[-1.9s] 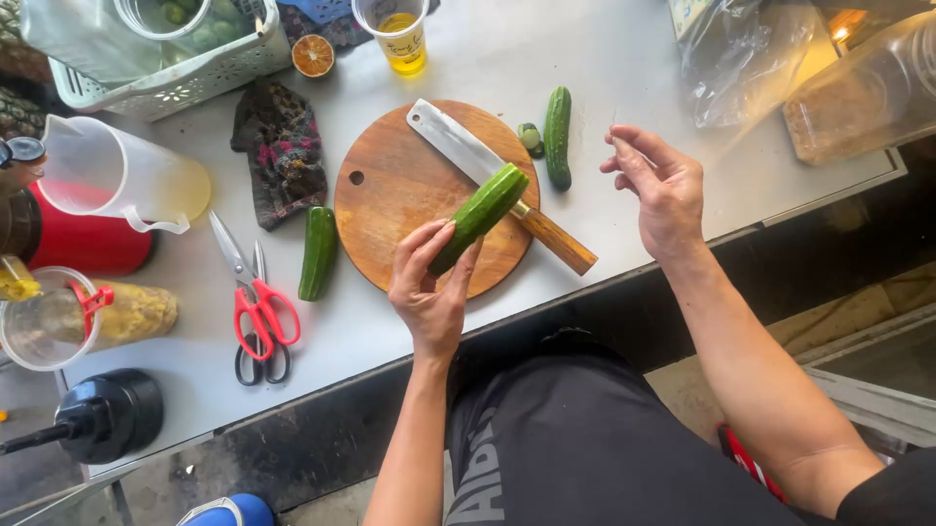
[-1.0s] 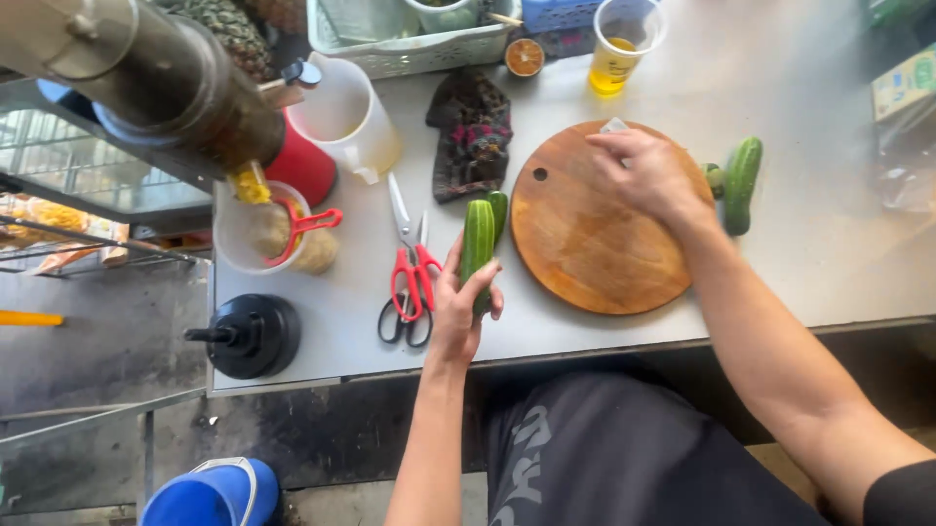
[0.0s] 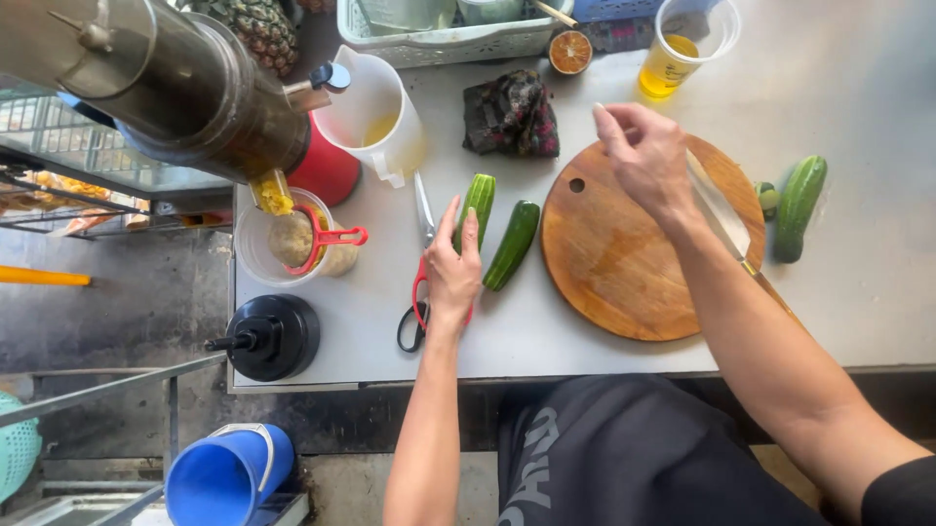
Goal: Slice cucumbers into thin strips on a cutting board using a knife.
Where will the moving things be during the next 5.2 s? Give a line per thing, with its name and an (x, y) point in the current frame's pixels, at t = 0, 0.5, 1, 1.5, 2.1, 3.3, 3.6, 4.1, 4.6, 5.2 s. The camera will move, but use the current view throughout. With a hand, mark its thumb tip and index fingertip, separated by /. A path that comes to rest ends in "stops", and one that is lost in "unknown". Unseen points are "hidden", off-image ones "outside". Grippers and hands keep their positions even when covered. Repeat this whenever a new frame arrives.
knife with wooden handle: (727, 226) (727, 226) (727, 226) (761, 259) (723, 291) (723, 292) (698, 289) (671, 263) (763, 346) (691, 278)
striped light green cucumber: (474, 212) (479, 237) (504, 288) stops
curved green cucumber: (797, 207) (732, 178) (684, 266) (659, 279) (644, 274) (638, 285) (632, 280) (627, 281) (633, 255) (633, 255)
left hand: (473, 212)/(459, 194) (457, 238)/(430, 214) (646, 259)/(613, 224) (625, 272)/(605, 247) (611, 269)/(600, 241) (592, 272)/(570, 250) (592, 269)/(570, 248) (587, 271)/(569, 249) (603, 233)/(579, 204) (606, 250)/(582, 218)
right hand: (595, 114)/(596, 113) (706, 200)/(739, 177) (667, 291)/(676, 261) (713, 311)/(711, 266) (698, 331)/(684, 301) (694, 335)/(672, 303) (677, 334)/(658, 304) (661, 308)/(640, 287) (698, 331)/(698, 279) (682, 329)/(658, 299)

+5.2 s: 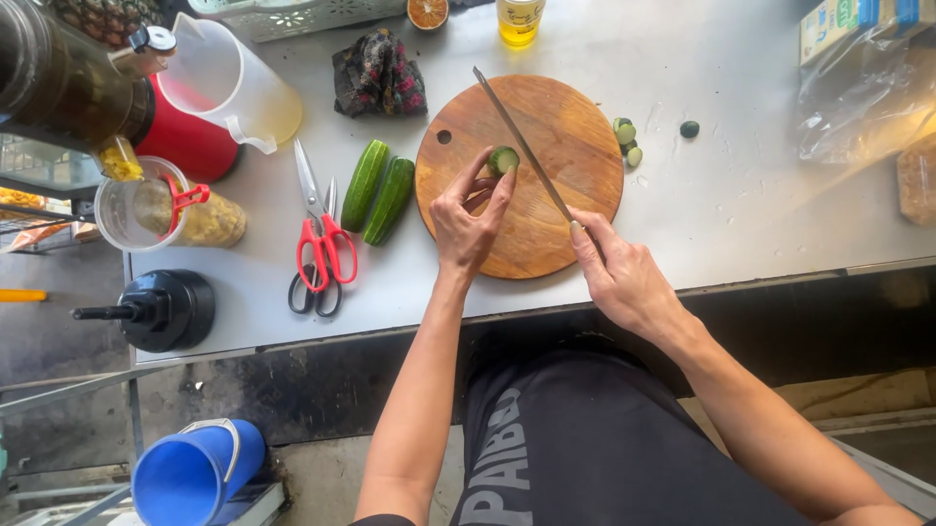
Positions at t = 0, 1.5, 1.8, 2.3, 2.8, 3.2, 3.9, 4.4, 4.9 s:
knife with wooden handle: (535, 164) (533, 183) (527, 182) (524, 193) (549, 160) (538, 185) (542, 169) (530, 162) (530, 154)
dark green cucumber: (388, 200) (388, 200) (388, 200) (388, 200) (388, 200) (398, 184) (475, 167) (509, 156) (519, 160)
curved green cucumber: (502, 161) (497, 167) (497, 164) (499, 167) (487, 143) (546, 157) stops
left hand: (513, 178)/(489, 152) (513, 172)/(495, 150) (510, 174)/(495, 151) (510, 176)/(494, 152) (454, 128)/(461, 125) (415, 195)/(387, 179) (510, 150)/(463, 126) (523, 171)/(493, 136) (520, 170)/(499, 150)
right hand: (571, 232)/(557, 213) (570, 254)/(558, 232) (558, 242)/(547, 222) (555, 240)/(547, 231) (583, 210)/(565, 225) (581, 233)/(566, 235) (581, 223)/(567, 224) (567, 221)/(554, 213) (575, 235)/(559, 212)

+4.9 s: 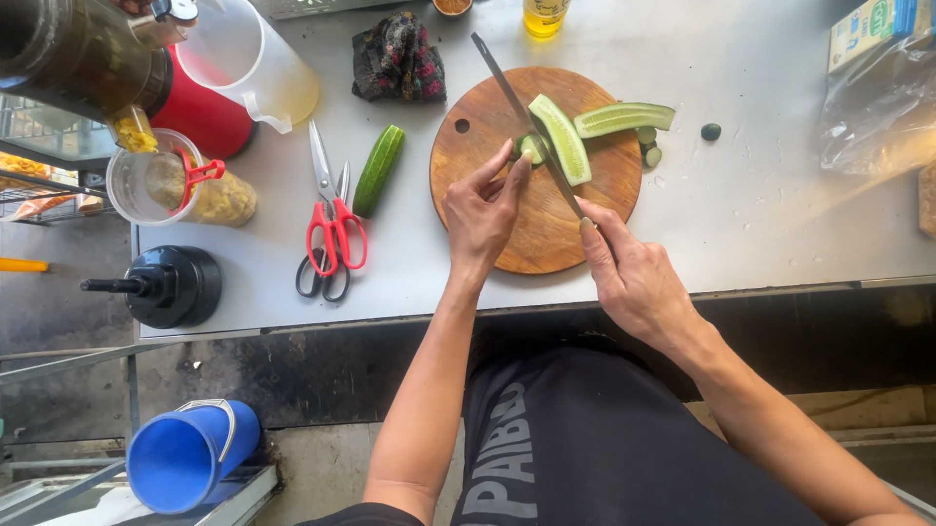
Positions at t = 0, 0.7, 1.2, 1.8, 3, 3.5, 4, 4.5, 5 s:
knife with wooden handle: (541, 146) (555, 176) (535, 187) (548, 164) (527, 165) (525, 155) (545, 191) (537, 190) (529, 195)
striped light green cucumber: (377, 169) (377, 169) (377, 169) (377, 169) (494, 156) (504, 162) (510, 162) (503, 162) (515, 162)
dark green cucumber: (531, 149) (531, 150) (539, 154) (491, 152) (503, 144) stops
left hand: (530, 163)/(510, 142) (532, 163)/(512, 145) (528, 167)/(507, 145) (445, 139)/(446, 122) (493, 155)/(487, 137) (512, 166)/(497, 147) stops
right hand: (584, 228)/(568, 206) (591, 257)/(579, 235) (564, 240)/(555, 231) (584, 221)/(567, 226) (566, 230)/(555, 215) (566, 233)/(552, 212) (588, 272)/(572, 248) (578, 265)/(563, 244) (565, 252)/(555, 239)

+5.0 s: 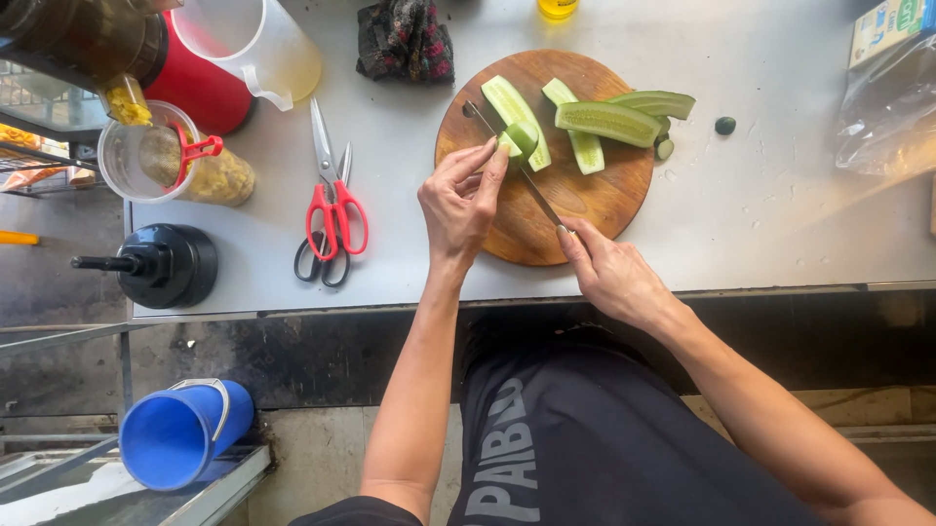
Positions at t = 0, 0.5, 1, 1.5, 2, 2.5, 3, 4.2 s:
knife with wooden handle: (528, 181) (537, 154) (706, 123) outside (753, 1) (583, 97) (536, 132) (597, 104)
striped light green cucumber: (516, 142) (474, 145) (544, 97) (526, 6) (526, 6) (470, 92) (461, 112) (435, 136)
dark green cucumber: (515, 117) (515, 117) (515, 117) (515, 117) (515, 117) (482, 24) (448, 45) (446, 102)
curved green cucumber: (581, 136) (581, 136) (581, 136) (581, 136) outside (538, 63) (486, 105) (500, 106)
left hand: (505, 151)/(491, 133) (458, 123)/(449, 124) (554, 62)/(508, 13) outside (684, 42)/outside (516, 91)/(446, 59) (526, 123)/(464, 77) (574, 143)/(572, 104)
right hand: (564, 237)/(554, 226) (587, 200)/(570, 215) (702, 132)/(697, 83) (867, 66)/(875, 39) (758, 80)/(762, 60) (605, 152)/(597, 126) (560, 179)/(553, 157) (622, 162)/(614, 159)

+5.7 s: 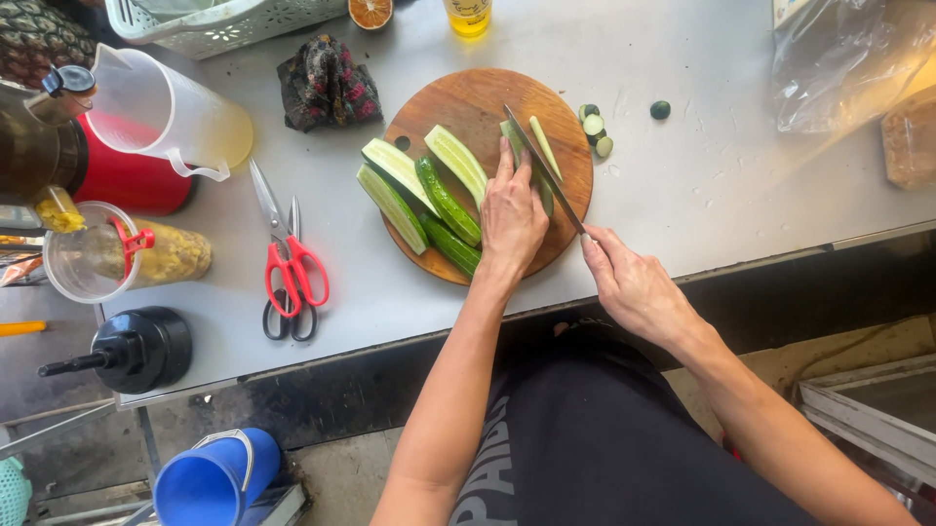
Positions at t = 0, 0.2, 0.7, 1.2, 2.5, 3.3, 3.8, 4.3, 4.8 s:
knife with wooden handle: (554, 186) (543, 167) (542, 175) (551, 173) (534, 170) (539, 174) (535, 185) (532, 180) (527, 176)
right hand: (589, 244)/(580, 230) (572, 224)/(561, 209) (577, 232)/(566, 221) (584, 231)/(576, 220) (571, 230)/(559, 219) (576, 235)/(567, 224) (569, 242)/(562, 230) (564, 237)/(557, 227) (563, 233)/(553, 221)

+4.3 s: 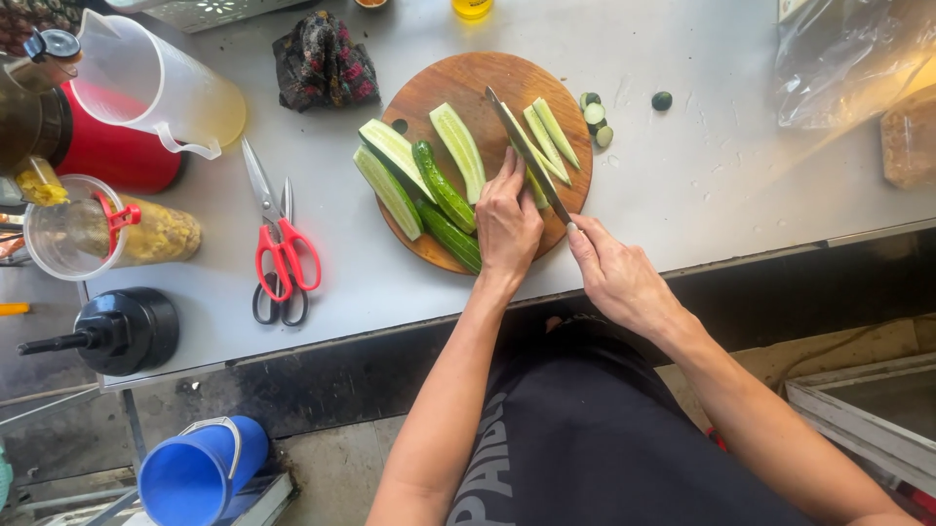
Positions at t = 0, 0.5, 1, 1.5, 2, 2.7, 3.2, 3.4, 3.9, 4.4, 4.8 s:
knife with wooden handle: (537, 171) (531, 166) (543, 162) (538, 165) (531, 165) (537, 170) (527, 164) (549, 166) (531, 189) (542, 162) (534, 164)
curved green cucumber: (459, 148) (459, 148) (459, 148) (459, 148) (459, 148) (459, 148) (459, 148) (459, 148) (471, 134) (518, 157) (515, 155)
left hand: (528, 187)/(526, 150) (532, 195)/(526, 153) (529, 177)/(522, 145) (526, 178)/(523, 150) (529, 184)/(531, 153) (527, 177)/(523, 160) (524, 179)/(523, 160) (521, 178)/(518, 160) (485, 149)/(443, 103) (524, 180)/(512, 147) (522, 185)/(517, 147)
right hand: (569, 232)/(561, 220) (568, 227)/(556, 214) (577, 224)/(568, 214) (575, 229)/(567, 216) (563, 223)/(554, 207) (575, 231)/(566, 218) (558, 220)/(548, 204) (581, 225)/(572, 217) (569, 242)/(559, 242) (575, 224)/(566, 214) (569, 225)/(559, 212)

